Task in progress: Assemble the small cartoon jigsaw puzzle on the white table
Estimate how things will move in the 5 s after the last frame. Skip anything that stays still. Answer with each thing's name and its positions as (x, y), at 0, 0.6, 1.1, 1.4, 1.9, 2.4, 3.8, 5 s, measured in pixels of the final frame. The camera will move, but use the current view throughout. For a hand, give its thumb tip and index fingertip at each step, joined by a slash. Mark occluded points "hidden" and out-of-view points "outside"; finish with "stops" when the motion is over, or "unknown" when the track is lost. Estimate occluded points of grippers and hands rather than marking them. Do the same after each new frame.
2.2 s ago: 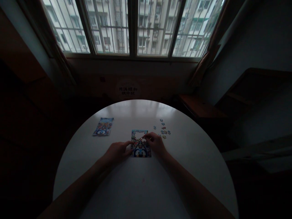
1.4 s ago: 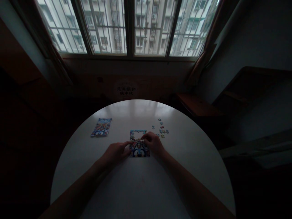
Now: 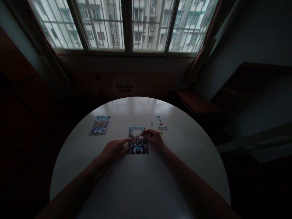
small jigsaw piece: (141, 134) (140, 135) (134, 140) (133, 141) (128, 137) (128, 138) (134, 140) (143, 136)
left hand: (129, 148)/(131, 141) (129, 147)/(131, 140) (131, 144)/(130, 143) (131, 143)/(130, 144) (127, 138)/(126, 139) (128, 139)/(127, 140) (132, 143)/(130, 143) (130, 145)/(131, 140)
right hand: (145, 135)/(142, 134) (143, 136)/(142, 135) (135, 142)/(136, 140) (136, 140)/(137, 139) (139, 141)/(134, 140) (140, 137)/(138, 137) (137, 142)/(136, 141) (145, 137)/(143, 136)

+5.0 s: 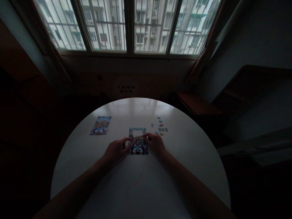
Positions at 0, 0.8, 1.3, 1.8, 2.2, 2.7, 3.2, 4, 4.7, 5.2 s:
left hand: (130, 145)/(132, 140) (131, 147)/(132, 142) (131, 148)/(132, 145) (131, 148)/(132, 145) (129, 146)/(125, 150) (131, 149)/(125, 154) stops

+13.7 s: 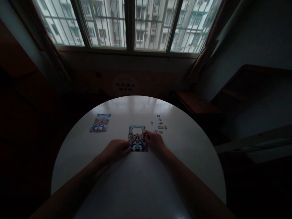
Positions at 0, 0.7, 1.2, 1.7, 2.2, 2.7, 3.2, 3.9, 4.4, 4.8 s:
left hand: (130, 149)/(126, 151) (130, 149)/(127, 151) (130, 149)/(127, 151) (130, 149)/(126, 151) (130, 149)/(126, 151) (130, 149)/(126, 151) (129, 144)/(129, 138) (130, 146)/(131, 139) stops

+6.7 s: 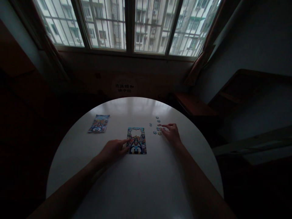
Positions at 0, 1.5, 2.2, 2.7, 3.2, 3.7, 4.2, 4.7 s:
small jigsaw piece: (161, 129) (163, 128) (142, 136) (141, 135) (135, 132) stops
right hand: (162, 129)/(162, 125) (162, 129)/(164, 129) (142, 136)/(142, 137) (142, 136)/(142, 135) (136, 133)/(134, 131) (134, 134)/(132, 133) (134, 135)/(132, 133) (137, 133)/(133, 131)

